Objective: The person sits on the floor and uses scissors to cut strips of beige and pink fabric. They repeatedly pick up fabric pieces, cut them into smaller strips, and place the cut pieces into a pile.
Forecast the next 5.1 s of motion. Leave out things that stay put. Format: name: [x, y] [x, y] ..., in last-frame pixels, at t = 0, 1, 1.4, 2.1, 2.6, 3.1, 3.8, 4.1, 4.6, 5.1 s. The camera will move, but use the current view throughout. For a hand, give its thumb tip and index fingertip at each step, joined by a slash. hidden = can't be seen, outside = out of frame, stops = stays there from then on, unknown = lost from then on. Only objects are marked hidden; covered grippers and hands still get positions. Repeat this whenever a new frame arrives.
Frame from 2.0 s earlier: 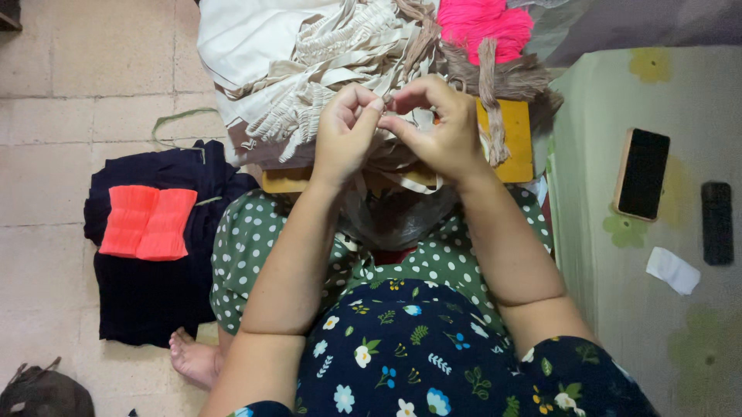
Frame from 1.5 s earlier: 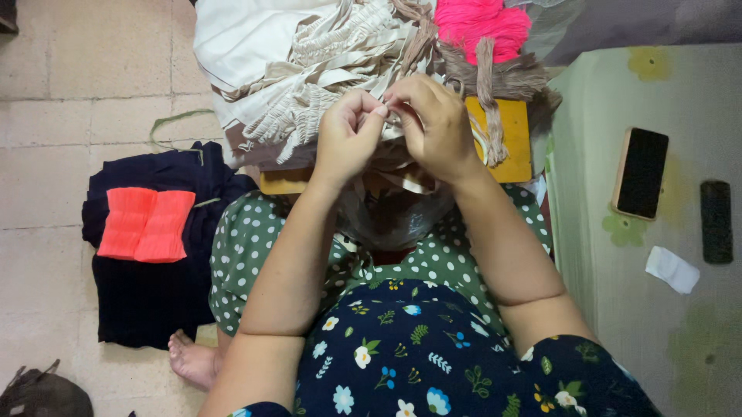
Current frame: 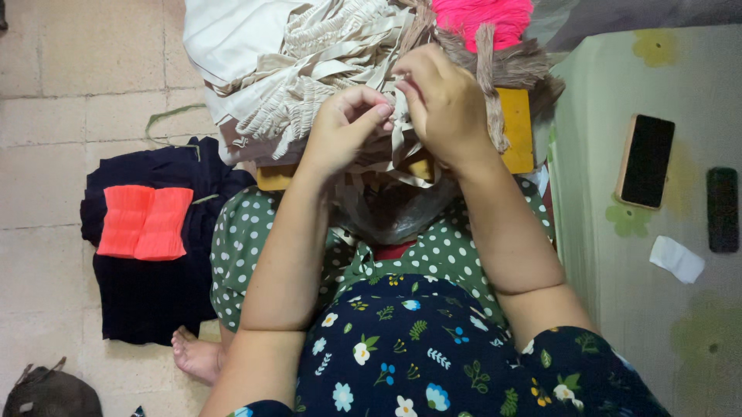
cream fabric strap: [399, 118] [388, 129] [385, 131] [386, 120] [384, 119] [383, 123] [375, 127] [384, 129] [376, 121] [370, 126]
left hand: [389, 108]/[386, 111] [378, 108]/[378, 113] [382, 105]/[378, 114] [364, 105]/[361, 111] [359, 92]/[356, 101] [380, 107]/[379, 112] [376, 103]/[376, 109] [379, 103]/[377, 109] [373, 100]/[371, 108] [356, 89]/[359, 99]
right hand: [401, 87]/[400, 84] [388, 104]/[386, 105] [387, 105]/[390, 107] [394, 89]/[398, 96] [393, 85]/[394, 91] [392, 91]/[393, 88] [386, 106]/[388, 105] [388, 100]/[386, 103] [402, 87]/[401, 92] [404, 91]/[406, 99]

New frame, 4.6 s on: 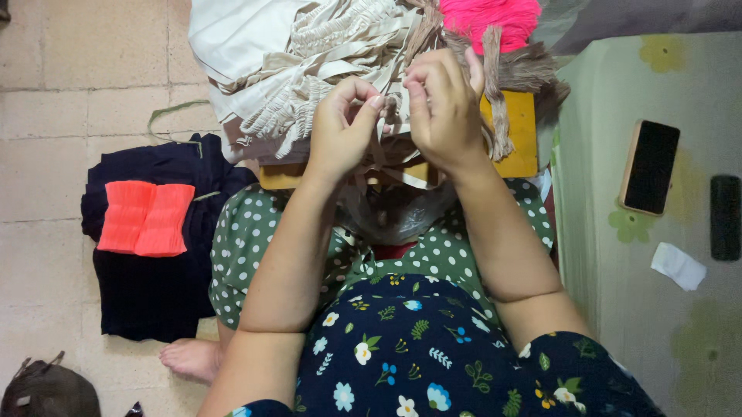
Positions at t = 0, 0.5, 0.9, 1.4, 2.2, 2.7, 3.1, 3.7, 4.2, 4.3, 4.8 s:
cream fabric strap: [383, 119] [377, 124] [394, 110] [391, 108] [392, 103] [396, 105] [404, 101] [407, 99] [438, 85] stops
left hand: [380, 98]/[378, 106] [363, 87]/[366, 97] [385, 100]/[374, 89] [383, 113]/[373, 90] [380, 106]/[379, 103] [389, 104]/[382, 103] [364, 75]/[359, 74] [374, 105]/[382, 101] [368, 133]/[366, 106] [367, 132]/[370, 109] [359, 129]/[363, 109]
right hand: [410, 85]/[409, 91] [412, 90]/[414, 98] [420, 74]/[419, 83] [393, 108]/[394, 81] [415, 84]/[413, 53] [436, 57]/[432, 66] [409, 138]/[417, 119] [408, 99]/[405, 89] [470, 82]/[470, 81] [460, 101]/[468, 100] [461, 94]/[463, 97]

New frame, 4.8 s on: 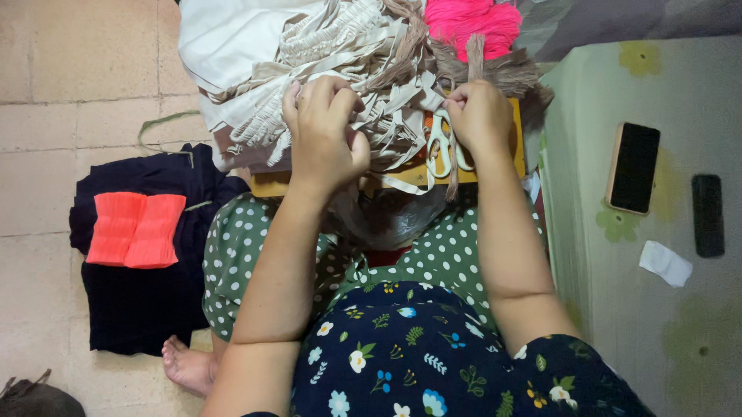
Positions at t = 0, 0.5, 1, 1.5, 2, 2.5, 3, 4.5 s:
small bundle of brown threads: [451, 145] [416, 115] [393, 106] [375, 109] [385, 107] [382, 97] [366, 98] [357, 94]
left hand: [349, 136]/[352, 117] [415, 116]/[416, 109] [381, 100]/[403, 117] [348, 94]/[390, 97] [387, 120]/[398, 129] [385, 112]/[384, 129] [364, 99]/[369, 116] [360, 97]/[360, 104]
right hand: [449, 102]/[451, 105] [409, 100]/[420, 101] [400, 89]/[406, 88] [381, 122]/[384, 123] [401, 88]/[408, 78] [389, 101]/[392, 103] stops

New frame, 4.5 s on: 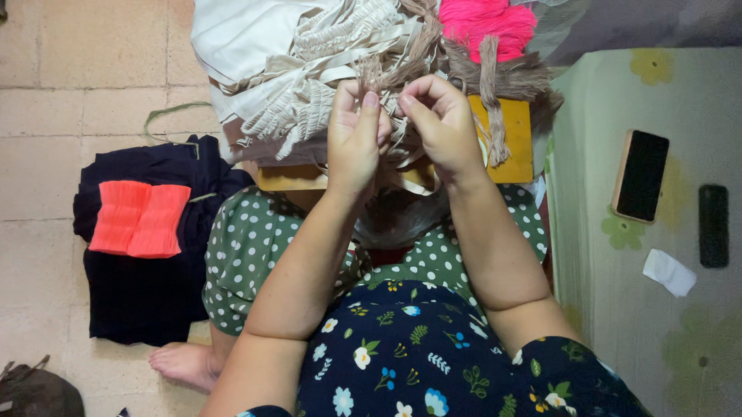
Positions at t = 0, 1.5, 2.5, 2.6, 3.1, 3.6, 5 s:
small bundle of brown threads: [371, 90] [344, 106] [362, 104] [362, 103] [329, 102] [378, 137] [418, 142]
left hand: [373, 94]/[372, 101] [349, 108]/[351, 117] [363, 108]/[367, 111] [359, 109]/[361, 113] [332, 104]/[330, 113] [367, 101]/[418, 116] [413, 132]/[426, 146]
right hand: [401, 97]/[404, 99] [434, 39]/[435, 43] [374, 129]/[369, 120] [378, 114]/[378, 113] [438, 47]/[433, 41] [384, 143]/[372, 106] [433, 138]/[427, 94]

